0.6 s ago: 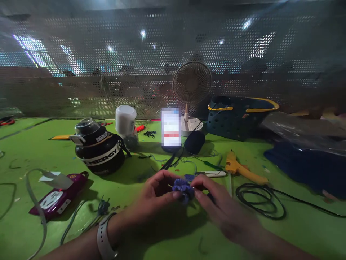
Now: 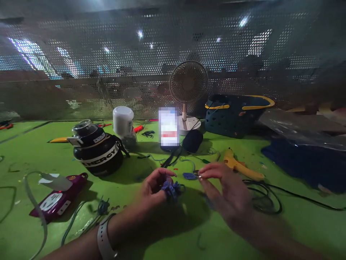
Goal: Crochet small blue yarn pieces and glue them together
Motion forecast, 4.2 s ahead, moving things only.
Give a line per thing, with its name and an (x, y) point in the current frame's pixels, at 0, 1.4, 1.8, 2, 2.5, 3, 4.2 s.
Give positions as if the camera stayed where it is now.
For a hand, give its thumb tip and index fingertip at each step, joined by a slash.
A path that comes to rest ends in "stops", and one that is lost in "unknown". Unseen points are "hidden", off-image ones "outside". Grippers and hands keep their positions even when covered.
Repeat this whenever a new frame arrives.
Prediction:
blue crocheted flower: (171, 189) (177, 191) (180, 184) (183, 184) (182, 186) (180, 187) (181, 191)
left hand: (176, 190)/(174, 177) (177, 192)/(181, 176) (180, 190)/(178, 173) (177, 190)/(173, 169) (176, 195)/(180, 184) (175, 192)/(176, 183) (177, 199)/(180, 187)
right hand: (201, 183)/(199, 182) (184, 197)/(188, 169) (187, 193)/(184, 175) (192, 193)/(186, 175) (194, 195)/(187, 176) (190, 200)/(186, 175) (196, 184)/(197, 182)

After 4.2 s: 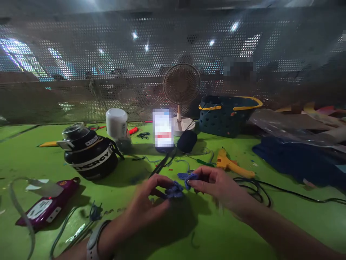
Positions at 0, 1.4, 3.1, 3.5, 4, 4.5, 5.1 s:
blue crocheted flower: (174, 191) (175, 190) (178, 198) (178, 200) (179, 199) (179, 201) (182, 212)
small blue crocheted piece: (190, 180) (186, 183) (185, 180) (186, 177) (186, 179) (188, 179) (184, 198)
left hand: (171, 199)/(173, 187) (175, 194)/(174, 184) (178, 213)/(190, 194) (174, 210)/(185, 195) (175, 207)/(181, 190) (174, 206)/(180, 189) (177, 219)/(185, 211)
right hand: (188, 183)/(190, 182) (184, 182)/(180, 181) (185, 178)/(184, 178) (186, 176)/(185, 177) (186, 177)/(186, 178) (188, 177)/(186, 163) (189, 197)/(180, 183)

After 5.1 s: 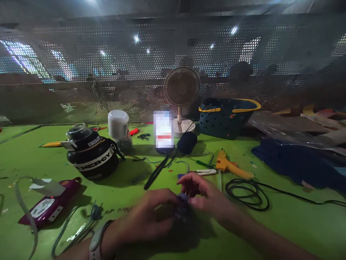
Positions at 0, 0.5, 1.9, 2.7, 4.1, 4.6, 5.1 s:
blue crocheted flower: (182, 212) (180, 211) (181, 212) (177, 194) (180, 197) (180, 197) (178, 191)
small blue crocheted piece: (183, 198) (180, 191) (188, 177) (193, 174) (184, 191) stops
left hand: (176, 219)/(185, 211) (180, 216)/(182, 204) (175, 215)/(184, 204) (176, 196)/(173, 190) (175, 201)/(174, 195) (175, 200)/(174, 194) (169, 196)/(174, 187)
right hand: (188, 197)/(180, 183) (211, 159)/(208, 169) (188, 170)/(189, 177) (193, 168)/(190, 174) (185, 194)/(181, 183) (185, 190)/(183, 190) (186, 193)/(179, 189)

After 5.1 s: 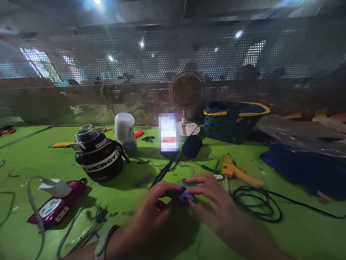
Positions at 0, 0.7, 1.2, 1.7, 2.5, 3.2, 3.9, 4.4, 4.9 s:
blue crocheted flower: (184, 196) (181, 190) (179, 190) (179, 188) (178, 187) (178, 188) (179, 188) (180, 190) (177, 185)
small blue crocheted piece: (190, 197) (188, 204) (193, 211) (198, 218) stops
yellow hot glue gun: (236, 170) (236, 170) (236, 170) (237, 170) (238, 176) (221, 189) (221, 190) (222, 190) (242, 178)
left hand: (175, 202)/(180, 192) (171, 199)/(181, 197) (170, 195)/(178, 192) (168, 193)/(178, 193) (170, 191)/(175, 192) (170, 194)/(177, 195) (172, 194)/(177, 196) (174, 197)/(181, 200) (170, 191)/(175, 191)
right hand: (192, 199)/(186, 195) (199, 206)/(186, 200) (206, 204)/(195, 206) (242, 179)/(236, 166) (227, 184)/(227, 195) (215, 196)/(219, 215) (213, 199)/(220, 216) (214, 201)/(209, 202) (243, 182)/(240, 176)

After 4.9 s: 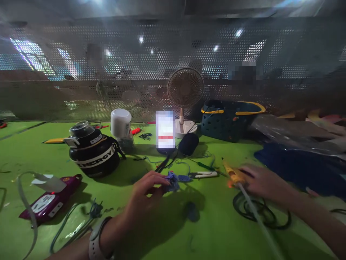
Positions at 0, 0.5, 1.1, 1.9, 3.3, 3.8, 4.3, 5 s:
blue crocheted flower: (172, 181) (173, 182) (174, 184) (174, 184) (171, 192) (173, 186) (175, 188) (178, 190)
small blue crocheted piece: (191, 212) (194, 217) (182, 178) (174, 183) hidden hidden hidden hidden
left hand: (165, 187)/(170, 187) (165, 188)/(170, 187) (167, 192)/(171, 189) (164, 193)/(171, 190) (177, 192)/(174, 191) (174, 188)/(169, 183) (169, 193)/(171, 189) (170, 198)/(176, 195)
right hand: (237, 180)/(234, 173) (195, 211)/(192, 217) (180, 181)/(178, 178) (185, 191)/(173, 188) (174, 187)/(174, 189) (175, 193)/(177, 178) (186, 197)/(178, 182) (189, 201)/(179, 192)

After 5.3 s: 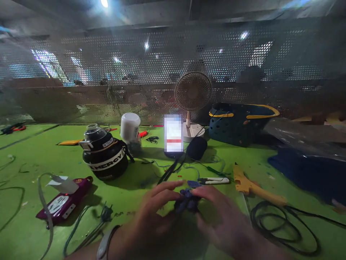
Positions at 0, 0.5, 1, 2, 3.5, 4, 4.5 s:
blue crocheted flower: (187, 201) (186, 205) (184, 192) (189, 210) (182, 194) (185, 196) (187, 197)
yellow hot glue gun: (250, 186) (250, 186) (250, 186) (250, 186) hidden hidden (237, 206)
left hand: (181, 205)/(186, 200) (180, 210)/(185, 208) (182, 198)/(178, 183) (184, 212)/(195, 202) (177, 198)/(187, 186) (179, 200)/(187, 188) (180, 204)/(188, 190)
right hand: (201, 209)/(191, 193) (199, 210)/(191, 185) (196, 200)/(197, 172) (192, 191)/(191, 198) unknown

